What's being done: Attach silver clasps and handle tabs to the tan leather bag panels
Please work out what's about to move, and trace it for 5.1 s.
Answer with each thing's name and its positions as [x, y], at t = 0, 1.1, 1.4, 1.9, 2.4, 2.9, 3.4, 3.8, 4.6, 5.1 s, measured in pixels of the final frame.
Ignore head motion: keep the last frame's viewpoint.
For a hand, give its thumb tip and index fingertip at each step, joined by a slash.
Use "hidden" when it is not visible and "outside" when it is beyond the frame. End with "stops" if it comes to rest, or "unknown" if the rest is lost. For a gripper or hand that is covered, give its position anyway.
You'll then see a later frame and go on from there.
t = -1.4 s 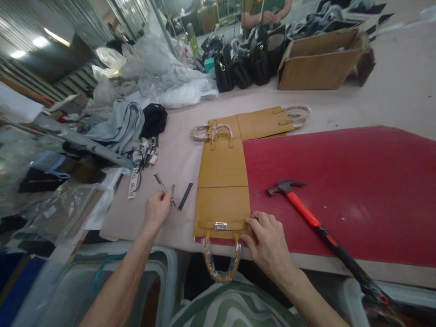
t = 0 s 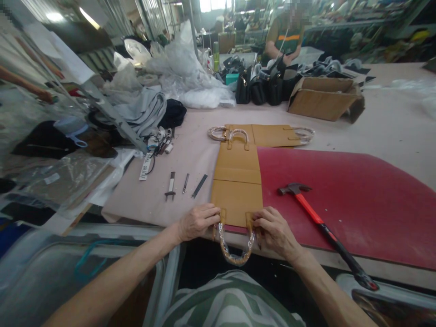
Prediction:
flat dark metal chisel: [200, 186] [200, 186] [202, 182] [213, 186] [223, 195] [226, 200] [232, 210] [232, 210] [234, 214] [237, 213]
left hand: [214, 220]/[221, 222] [196, 185]/[195, 184] [199, 189]/[197, 190] [217, 189]/[211, 186] [228, 198]/[222, 192] [231, 205]/[232, 201] [237, 213]/[238, 209] [237, 213]/[238, 208] [238, 216]/[241, 212] [239, 214]/[243, 211]
right hand: [259, 223]/[252, 228] [256, 218]/[255, 214] stops

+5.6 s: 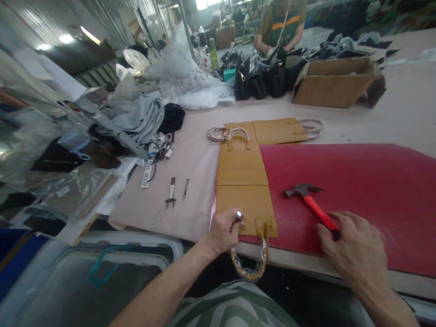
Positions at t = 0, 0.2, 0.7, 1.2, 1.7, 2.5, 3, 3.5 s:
red and black claw hammer: [330, 224] [326, 232] [316, 242] [315, 244] [318, 221] [313, 218] stops
right hand: [317, 223]/[322, 219] [323, 232]/[335, 240] [299, 246]/[313, 258] [307, 254]/[316, 266] [308, 218]/[314, 238] [259, 225]/[256, 213] stops

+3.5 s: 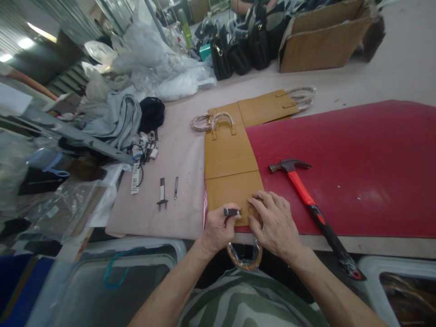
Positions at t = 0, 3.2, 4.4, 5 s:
flat dark metal chisel: [232, 213] [182, 187] [177, 194] [177, 194]
thin metal hole punch: [176, 188] [176, 188] [171, 180] [218, 202]
left hand: [236, 213]/[240, 210] [179, 189]/[177, 183] [176, 186]/[174, 186] [222, 197]/[219, 198]
right hand: [252, 215]/[249, 203] [249, 220]/[245, 204] [244, 221]/[241, 204] [244, 222]/[242, 204]

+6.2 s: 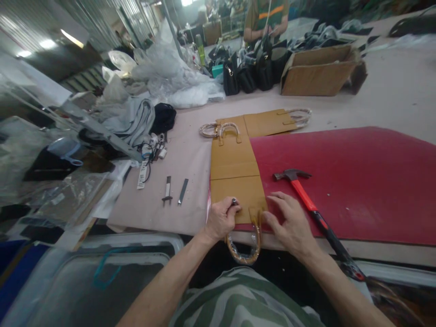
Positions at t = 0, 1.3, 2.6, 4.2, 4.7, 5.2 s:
tan leather bag panel with handles: [235, 177] [235, 177] [235, 177] [73, 258] outside hidden
red and black claw hammer: [312, 209] [298, 213] [330, 202] stops
thin metal hole punch: [234, 203] [240, 206] [230, 210] hidden [193, 187] [193, 187]
left hand: [236, 206]/[239, 208] [238, 208]/[242, 211] [240, 211]/[242, 212] outside unknown
right hand: [268, 211]/[269, 198] [288, 220]/[298, 232] [253, 239]/[246, 206] unknown

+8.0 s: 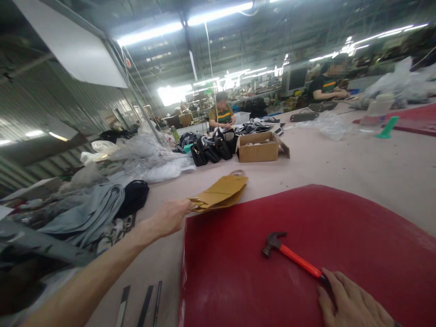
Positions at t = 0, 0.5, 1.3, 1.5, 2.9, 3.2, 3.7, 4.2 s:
tan leather bag panel with handles: [219, 192] [217, 212] [219, 242] [223, 255] [230, 262] [229, 269] stops
left hand: [183, 210]/[187, 211] [200, 254]/[205, 251] outside/[232, 311] outside outside outside [120, 317]/[116, 323] [135, 323]/[131, 324]

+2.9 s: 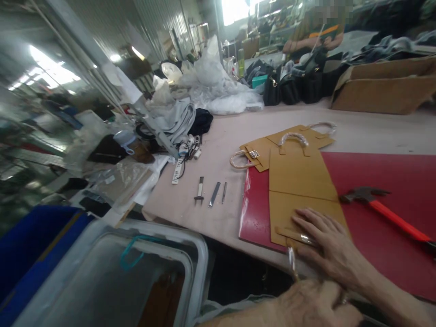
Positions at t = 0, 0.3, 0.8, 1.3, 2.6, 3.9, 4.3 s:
two-pronged metal punch: [200, 191] [200, 191] [201, 186] [210, 191] [263, 226] [262, 229] [261, 231]
left hand: outside/[355, 318] [233, 215]/[238, 214] [202, 193]/[200, 194] [220, 196]/[215, 196] [281, 229]/[284, 224] [281, 235]/[284, 234] [278, 239]/[278, 237]
right hand: [295, 243]/[291, 219] [308, 248]/[294, 224] [312, 247]/[296, 222] [309, 253]/[295, 223] [309, 250]/[298, 224] [325, 274]/[318, 250] [323, 292]/[311, 285]

